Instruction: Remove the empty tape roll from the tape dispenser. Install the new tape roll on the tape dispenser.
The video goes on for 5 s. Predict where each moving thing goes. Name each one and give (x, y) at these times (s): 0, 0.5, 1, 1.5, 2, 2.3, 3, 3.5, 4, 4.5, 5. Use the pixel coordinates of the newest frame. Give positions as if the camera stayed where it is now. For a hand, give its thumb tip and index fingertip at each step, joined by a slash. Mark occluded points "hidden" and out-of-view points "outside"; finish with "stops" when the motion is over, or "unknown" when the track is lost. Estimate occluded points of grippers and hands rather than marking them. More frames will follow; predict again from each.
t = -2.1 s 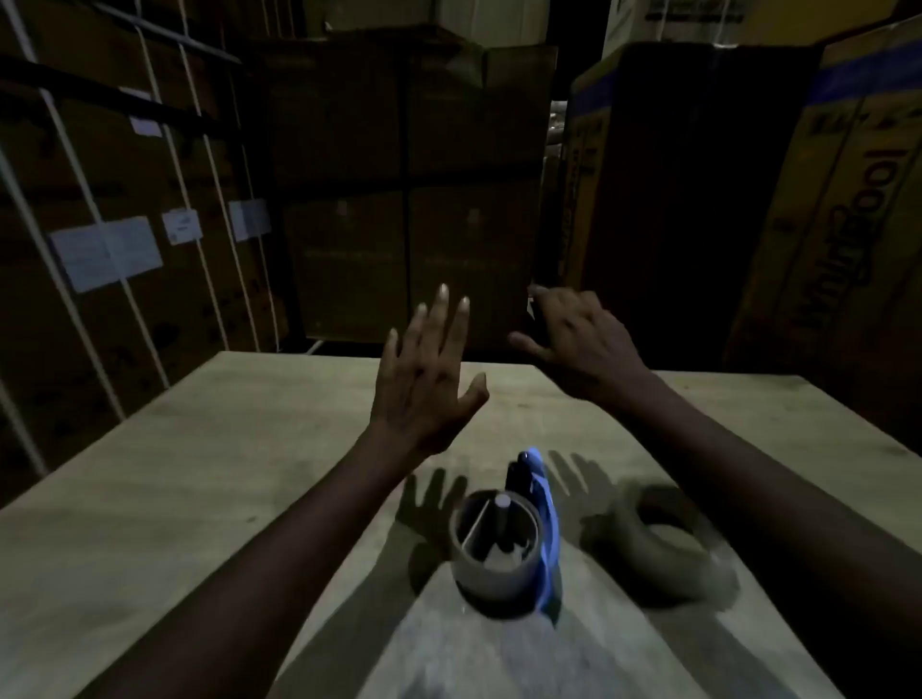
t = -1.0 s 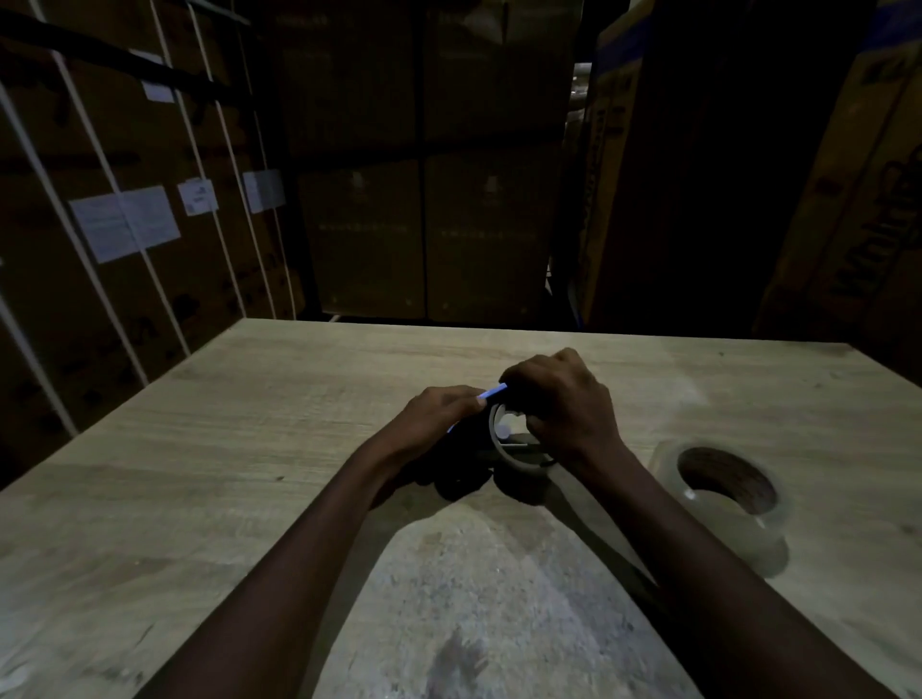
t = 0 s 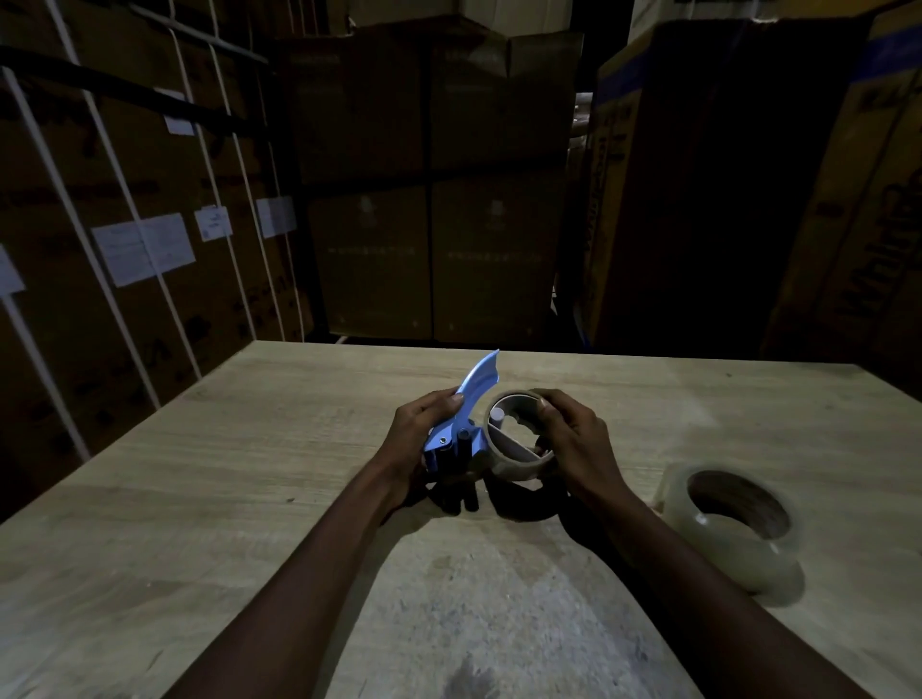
blue tape dispenser: (473, 432) (459, 430) (465, 433) (465, 433) (479, 451) (492, 455) (491, 464) (495, 467) (507, 462) (518, 463) (518, 463)
empty cardboard tape roll: (520, 434) (504, 431) (513, 432) (518, 425) (576, 369) (600, 356) (585, 360) (549, 393) (555, 396) (569, 387) (569, 387)
left hand: (462, 399)/(474, 403) (447, 393)/(460, 402) (456, 403)/(467, 406) (460, 404)/(463, 401) (466, 417)/(474, 426) (472, 424)/(478, 434) (477, 429)/(483, 446) (480, 428)/(484, 449) (495, 426)/(500, 427) (640, 443)/(641, 419) (670, 491)/(673, 465)
right hand: (542, 401)/(520, 397) (484, 479)/(498, 381) (498, 457)/(512, 370) (507, 444)/(523, 372) (587, 383)/(587, 345) (620, 367)/(576, 368) (576, 362)/(622, 333) (528, 392)/(552, 348) (537, 375)/(557, 369) (673, 446)/(700, 450) (695, 530)/(721, 532)

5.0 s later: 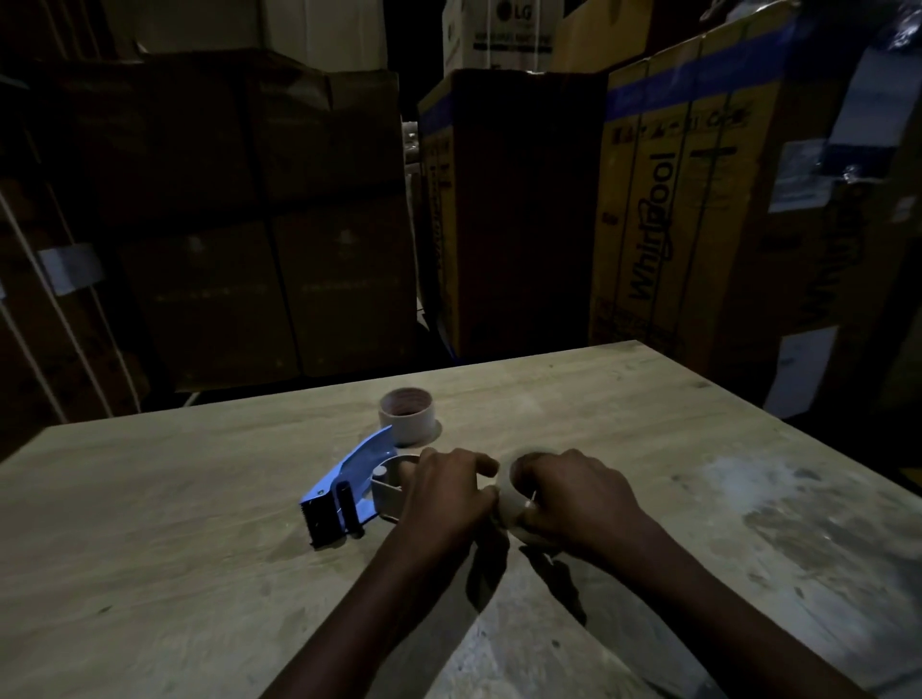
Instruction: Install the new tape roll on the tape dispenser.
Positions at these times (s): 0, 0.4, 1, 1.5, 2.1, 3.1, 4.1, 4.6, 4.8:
full clear tape roll: (533, 497) (501, 464) (394, 432) (390, 446) (391, 463) (396, 465) (399, 491) (399, 501) (405, 503)
left hand: (496, 481)/(498, 458) (476, 444)/(468, 439) (323, 479)/(315, 464) (305, 496)/(286, 476) (314, 506)/(300, 487) (317, 508)/(302, 481) (324, 529)/(306, 484) (303, 546)/(304, 487) (297, 547)/(300, 489)
right hand: (510, 510)/(528, 506) (511, 467)/(482, 430) (438, 444)/(412, 423) (431, 461)/(406, 430) (426, 474)/(398, 444) (425, 481)/(404, 451) (430, 505)/(409, 482) (395, 469)/(365, 416) (383, 467)/(351, 436)

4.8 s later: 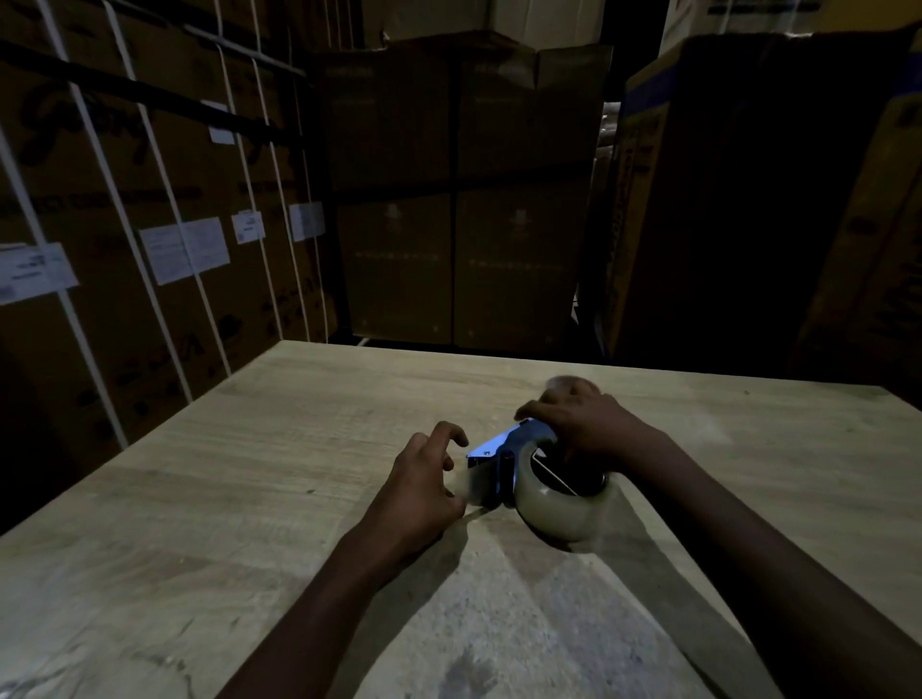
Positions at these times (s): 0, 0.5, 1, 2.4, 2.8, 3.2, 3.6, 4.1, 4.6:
full clear tape roll: (563, 491) (567, 481) (563, 482) (557, 464) stops
left hand: (459, 497)/(473, 445) (463, 488)/(465, 437) (467, 466)/(467, 443) (469, 453)/(467, 448) stops
right hand: (547, 449)/(520, 409) (559, 427)/(557, 419) (544, 436)/(557, 414) (530, 467)/(546, 467) stops

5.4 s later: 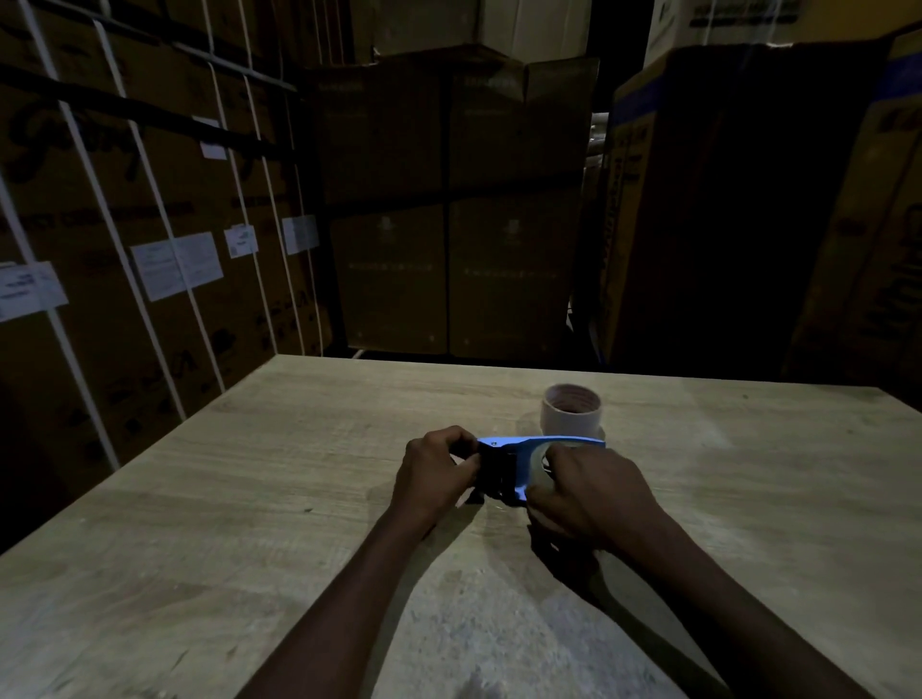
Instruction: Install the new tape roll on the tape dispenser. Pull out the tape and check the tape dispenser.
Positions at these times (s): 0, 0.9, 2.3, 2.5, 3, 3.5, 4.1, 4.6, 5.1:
blue tape dispenser: (523, 468) (539, 475) (537, 479) (537, 480) (538, 479) (537, 480) (541, 473) (526, 470) (533, 474)
full clear tape roll: (559, 478) (601, 464) (598, 468) (598, 469) (598, 470) (598, 470) (600, 473) (562, 488) (582, 501)
left hand: (478, 456)/(481, 449) (487, 448)/(490, 461) (489, 467)/(489, 467) (483, 490)/(489, 469) (482, 456)/(486, 476) (492, 472)/(490, 471) (502, 459)/(496, 454) (518, 489)/(501, 455) (526, 493)/(512, 460)
right hand: (533, 478)/(558, 479) (549, 445)/(551, 430) (544, 452)/(552, 436) (542, 450)/(549, 436) (544, 448)/(550, 434) (540, 453)/(551, 438) (545, 455)/(557, 457) (538, 495)/(570, 494) (567, 469)/(558, 437)

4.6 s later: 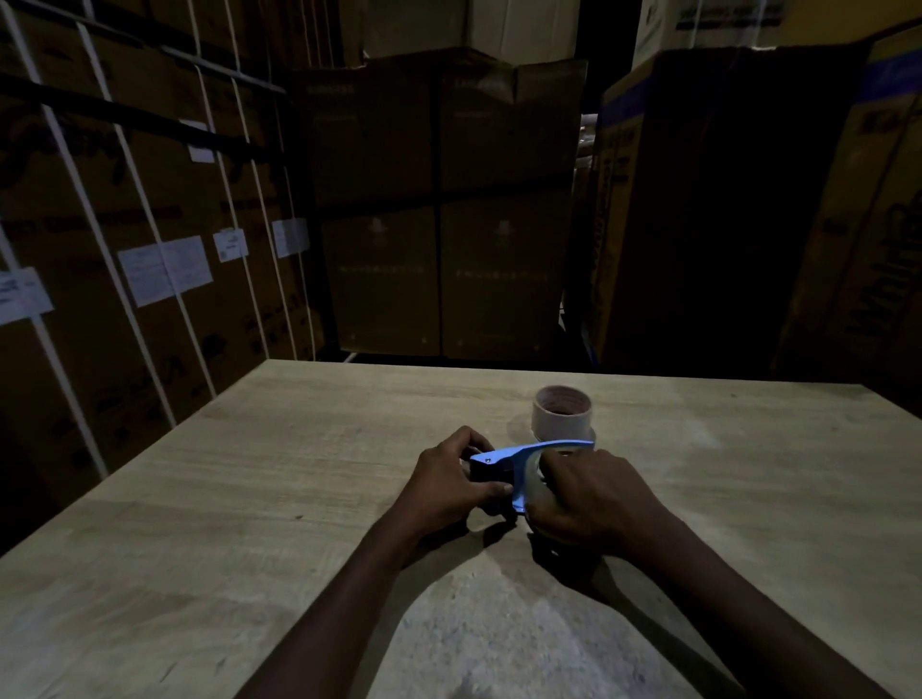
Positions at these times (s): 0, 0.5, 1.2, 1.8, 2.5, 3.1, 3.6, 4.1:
blue tape dispenser: (516, 473) (523, 476) (506, 444) (525, 411) (509, 432) (523, 416) (509, 444) (506, 472)
full clear tape roll: (552, 490) (572, 502) (514, 500) (522, 462) (529, 485) (530, 475) (545, 467) (560, 459)
left hand: (508, 491)/(491, 458) (517, 495)/(502, 462) (490, 432)/(466, 395) (474, 405)/(473, 392) (465, 422)/(495, 376) (465, 429)/(492, 378) (439, 420)/(431, 397) (456, 435)/(447, 405)
right hand: (527, 498)/(559, 496) (557, 471)/(548, 438) (536, 452)/(497, 455) (510, 434)/(538, 409) (502, 475)/(531, 417) (510, 439)/(542, 411) (500, 487)/(540, 447) (508, 512)/(528, 496)

